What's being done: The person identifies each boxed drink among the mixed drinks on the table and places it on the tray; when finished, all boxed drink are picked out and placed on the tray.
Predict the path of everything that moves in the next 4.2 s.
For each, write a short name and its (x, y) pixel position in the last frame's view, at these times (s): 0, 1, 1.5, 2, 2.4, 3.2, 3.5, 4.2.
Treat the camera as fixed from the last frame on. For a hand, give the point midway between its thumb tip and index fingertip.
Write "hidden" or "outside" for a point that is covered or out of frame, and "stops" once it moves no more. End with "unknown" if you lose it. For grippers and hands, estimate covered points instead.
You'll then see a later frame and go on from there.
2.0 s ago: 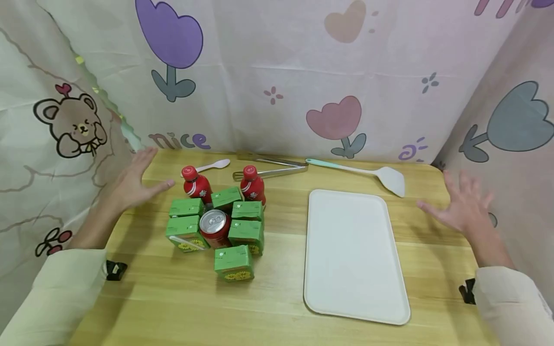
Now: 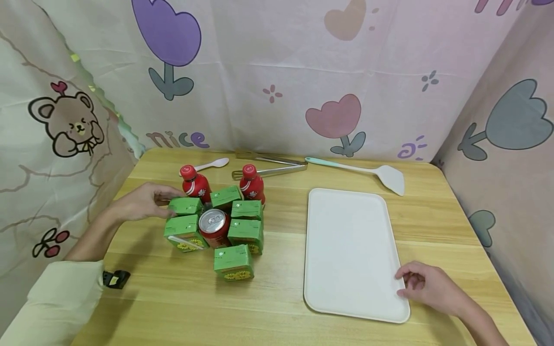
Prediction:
green juice carton: (186, 208) (187, 204) (180, 200) (179, 193) (195, 189) (263, 177) (290, 179) (332, 178)
white rectangular tray: (354, 251) (349, 249) (341, 245) stops
left hand: (173, 208) (176, 206) (165, 198) (161, 186) (179, 180) (253, 170) (282, 169) (329, 170)
right hand: (394, 290) (390, 294) (381, 287) stops

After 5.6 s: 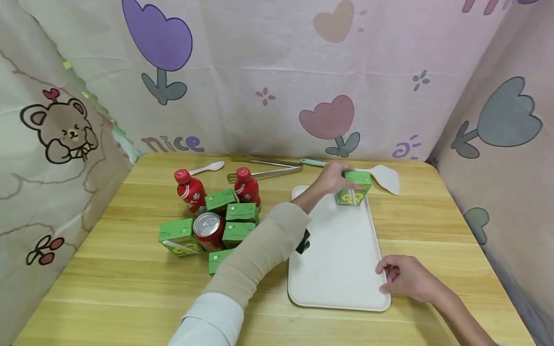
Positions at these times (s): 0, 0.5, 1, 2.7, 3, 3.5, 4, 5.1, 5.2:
green juice carton: (219, 261) (219, 261) (219, 261) (219, 261) (219, 261) (221, 261) (225, 261) (242, 258) (243, 256)
left hand: (354, 180) (353, 179) (349, 176) (237, 244) (226, 257) (223, 267) (221, 266) (246, 259) (249, 255)

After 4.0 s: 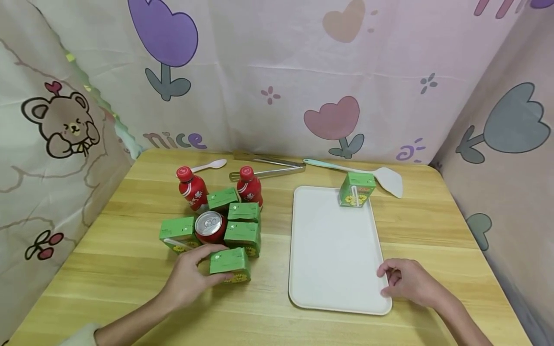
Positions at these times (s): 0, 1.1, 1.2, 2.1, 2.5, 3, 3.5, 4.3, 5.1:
green juice carton: (230, 265) (252, 262) (255, 260) (302, 242) (321, 237) (349, 228) (363, 219) (363, 213) (364, 212)
left hand: (223, 267) (249, 261) (252, 257) (300, 237) (319, 230) (349, 222) (363, 212) (363, 206) (364, 203)

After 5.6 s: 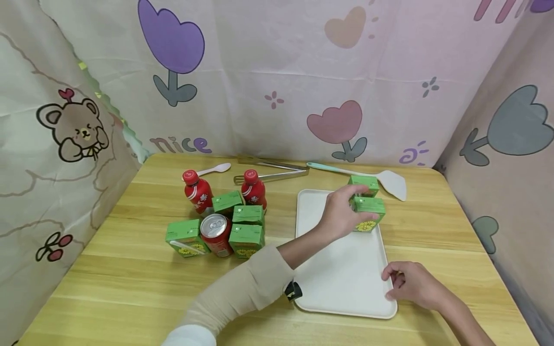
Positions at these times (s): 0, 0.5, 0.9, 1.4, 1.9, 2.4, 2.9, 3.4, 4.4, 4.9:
green juice carton: (247, 241) (247, 241) (247, 241) (247, 241) (249, 242) (251, 244) (250, 247) (249, 249) (268, 245) (292, 241)
left hand: (370, 203) (355, 218) (315, 220) (268, 227) (252, 237) (255, 239) (254, 241) (248, 247) (265, 241) (292, 235)

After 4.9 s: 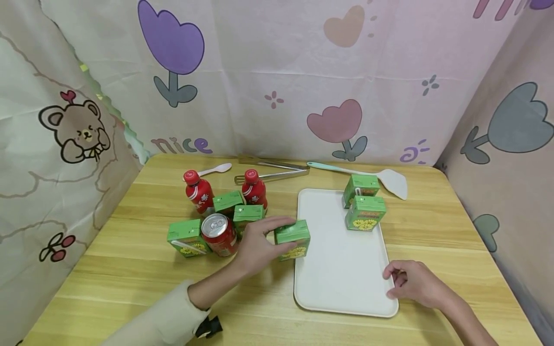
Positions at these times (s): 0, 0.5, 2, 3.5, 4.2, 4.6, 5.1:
green juice carton: (293, 240) (325, 237) (373, 241) stops
left hand: (292, 234) (327, 230) (378, 235) (357, 229) (286, 208) (243, 195) (222, 194)

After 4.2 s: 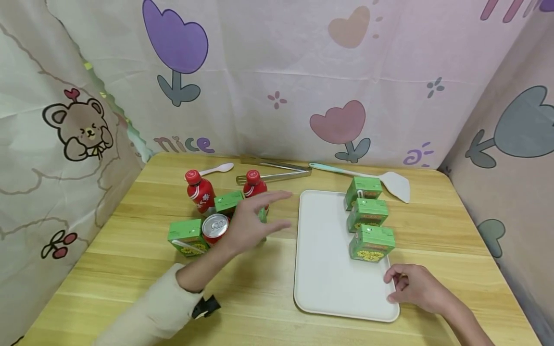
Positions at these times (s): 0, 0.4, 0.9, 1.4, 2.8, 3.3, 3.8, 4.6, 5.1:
green juice carton: (229, 203) (229, 203) (229, 203) (232, 203) (229, 200) (225, 197) (220, 192) (239, 182) (272, 186)
left hand: (287, 209) (244, 196) (223, 195) (224, 200) (223, 197) (218, 191) (213, 182) (230, 170) (266, 173)

